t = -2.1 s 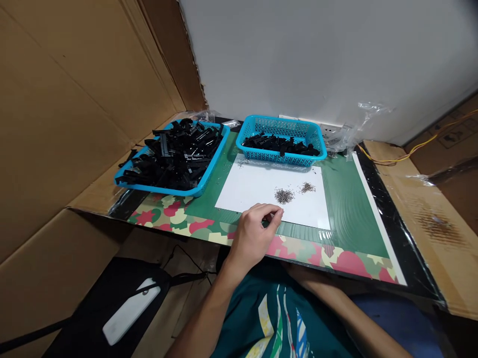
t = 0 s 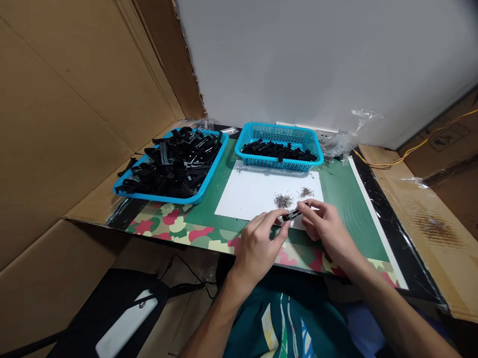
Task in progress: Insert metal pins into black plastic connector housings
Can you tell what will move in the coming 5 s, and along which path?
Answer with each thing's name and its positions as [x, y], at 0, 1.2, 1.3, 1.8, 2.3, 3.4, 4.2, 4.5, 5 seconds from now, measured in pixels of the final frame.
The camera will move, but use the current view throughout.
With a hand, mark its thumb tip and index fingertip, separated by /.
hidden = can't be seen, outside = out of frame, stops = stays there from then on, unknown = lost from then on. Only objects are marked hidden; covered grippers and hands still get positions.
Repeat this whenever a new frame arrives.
black plastic connector housing: [290, 216] [289, 220] [290, 221] [297, 217] [257, 135] hidden hidden hidden hidden
black plastic connector housing: hidden hidden hidden hidden hidden hidden [223, 141] [267, 189] [288, 205]
thin metal pin tool: hidden [298, 194] [298, 194] [314, 185] [326, 173] [320, 177] hidden hidden hidden
left hand: [288, 222]/[290, 213] [289, 225]/[293, 218] [290, 225]/[294, 219] [289, 223]/[291, 216] [263, 135]/[264, 133] unknown
right hand: [296, 204]/[298, 211] [291, 203]/[295, 213] [290, 203]/[296, 216] [305, 192]/[305, 197] [323, 175]/[322, 178] [322, 180]/[317, 183] [316, 186]/[312, 189] stops

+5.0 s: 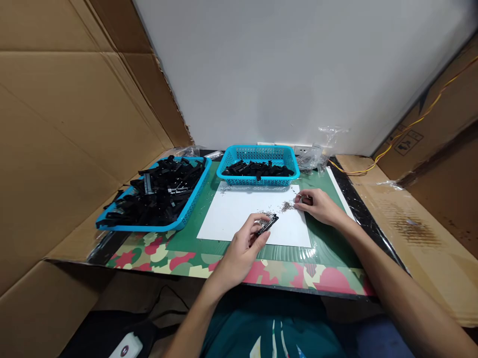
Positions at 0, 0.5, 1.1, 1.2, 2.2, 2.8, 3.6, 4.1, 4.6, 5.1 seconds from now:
black plastic connector housing: [267, 225] [267, 228] [263, 226] [261, 223] [271, 234] stops
thin metal pin tool: hidden [296, 193] hidden hidden [288, 217] [286, 218] [285, 217] [284, 222] [285, 225] hidden
left hand: [269, 231]/[270, 222] [271, 233]/[273, 232] [268, 229]/[269, 222] [267, 229]/[270, 228] [278, 243]/[276, 226] [282, 245]/[278, 231] stops
right hand: [296, 203]/[298, 206] [297, 198]/[303, 204] [278, 207]/[282, 212] [271, 214]/[275, 218] [279, 225]/[282, 230] [280, 225]/[283, 229] [281, 224]/[284, 230] [280, 225]/[283, 230] [278, 227]/[284, 233] [287, 216]/[281, 222]

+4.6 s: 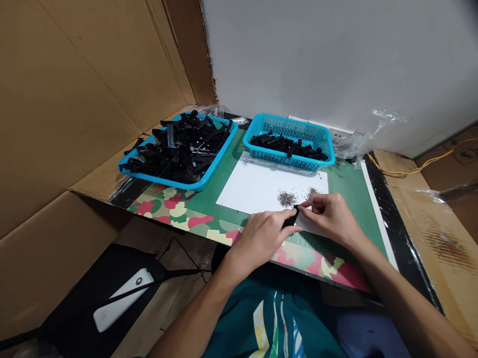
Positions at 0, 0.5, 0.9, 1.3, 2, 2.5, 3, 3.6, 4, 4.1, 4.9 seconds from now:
black plastic connector housing: [291, 217] [291, 216] [291, 217] [290, 217] [291, 218] [291, 217] [290, 215] [290, 214] [285, 199] [286, 198] [280, 194]
thin metal pin tool: [307, 207] hidden hidden hidden hidden [318, 189] [312, 192] [309, 192] [316, 186] [313, 188] [302, 193]
left hand: [300, 227]/[299, 212] [300, 228]/[301, 211] [299, 226]/[300, 210] [301, 225]/[299, 210] [299, 224]/[300, 210] [295, 222]/[300, 208] [294, 220]/[298, 209] [294, 219]/[300, 208] [287, 204]/[287, 198] [286, 202]/[285, 198] [282, 200]/[282, 203]
right hand: [300, 207]/[303, 214] [312, 199]/[302, 203] [303, 205]/[301, 209] [305, 209]/[305, 215] [313, 198]/[302, 198] [304, 195]/[306, 200] [301, 197]/[302, 203] [300, 198]/[302, 206] [320, 185]/[310, 186] [314, 188]/[306, 189] [299, 194]/[295, 195]

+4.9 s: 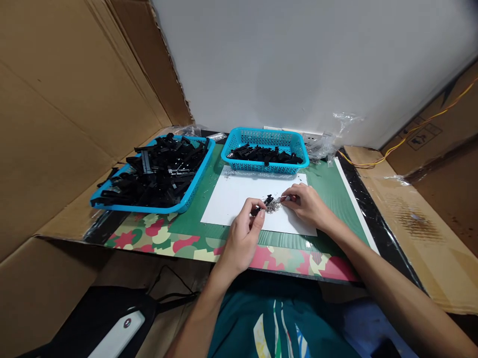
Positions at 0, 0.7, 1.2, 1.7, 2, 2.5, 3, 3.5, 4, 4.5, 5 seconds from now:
black plastic connector housing: [262, 205] [263, 205] [263, 207] [281, 240] [286, 240] [280, 237] [281, 238] [283, 223] [284, 215] [283, 223] [279, 224]
thin metal pin tool: [286, 199] [293, 198] hidden hidden hidden [298, 222] [298, 219] hidden hidden hidden [288, 197]
left hand: [264, 210]/[265, 212] [266, 212]/[266, 214] [267, 213]/[267, 214] [272, 219]/[280, 231] [273, 224]/[274, 226] [267, 218]/[267, 224] [269, 218]/[268, 225] [270, 220]/[266, 222] [274, 224]/[270, 218] [276, 229]/[277, 224] [277, 231]/[278, 226]
right hand: [283, 200]/[280, 202] [290, 200]/[286, 201] [288, 207]/[284, 207] [281, 233]/[282, 229] [276, 232]/[277, 229] [274, 226]/[274, 226] [273, 226]/[273, 227] [281, 228]/[269, 222] [282, 220]/[282, 220] [294, 204]/[275, 200] [279, 213]/[281, 210]

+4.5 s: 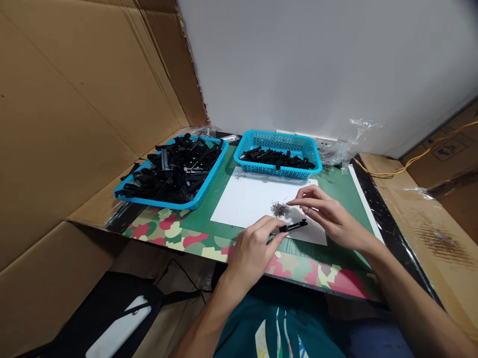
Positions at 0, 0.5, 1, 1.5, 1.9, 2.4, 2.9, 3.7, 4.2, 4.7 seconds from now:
black plastic connector housing: [292, 227] [288, 228] [289, 230] [280, 201] [252, 143] hidden hidden hidden hidden hidden
black plastic connector housing: hidden hidden hidden hidden hidden hidden [193, 137] [286, 204] [269, 223] [274, 222]
thin metal pin tool: hidden [299, 201] [296, 209] [309, 194] [312, 191] [313, 187] hidden hidden hidden hidden
left hand: [284, 233]/[286, 227] [285, 235]/[287, 230] [285, 236]/[288, 233] [274, 205]/[272, 200] [259, 145]/[257, 144] [213, 146]/[211, 145] [198, 140]/[200, 138] [276, 200]/[277, 196] [271, 203]/[280, 208] [295, 216]/[289, 220]
right hand: [305, 209]/[286, 203] [289, 216]/[291, 214] [288, 221]/[290, 230] [309, 192]/[307, 193] [303, 197]/[302, 200] [306, 194]/[301, 195] [321, 192]/[313, 195] [316, 198]/[319, 204] [316, 192]/[316, 196] [292, 216]/[293, 218]

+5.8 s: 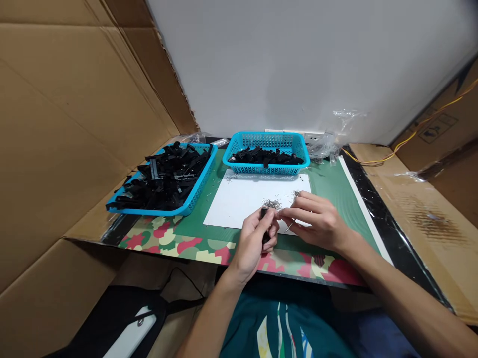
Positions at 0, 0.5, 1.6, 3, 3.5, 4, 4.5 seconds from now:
black plastic connector housing: [264, 225] [265, 216] [286, 220] [283, 219] [285, 217] [285, 216] [268, 208]
thin metal pin tool: [291, 223] hidden hidden [292, 216] [299, 192] [296, 196] hidden
left hand: [275, 209]/[277, 218] [280, 216]/[269, 200] [285, 226]/[289, 223] [284, 224]/[287, 227] [283, 222]/[287, 228] [283, 220]/[287, 231] [270, 215]/[271, 204]
right hand: [287, 216]/[279, 220] [286, 203]/[290, 209] [296, 216]/[295, 219] [299, 216]/[288, 219] [289, 196]/[295, 197] [282, 205]/[291, 207] [298, 189]/[291, 193]

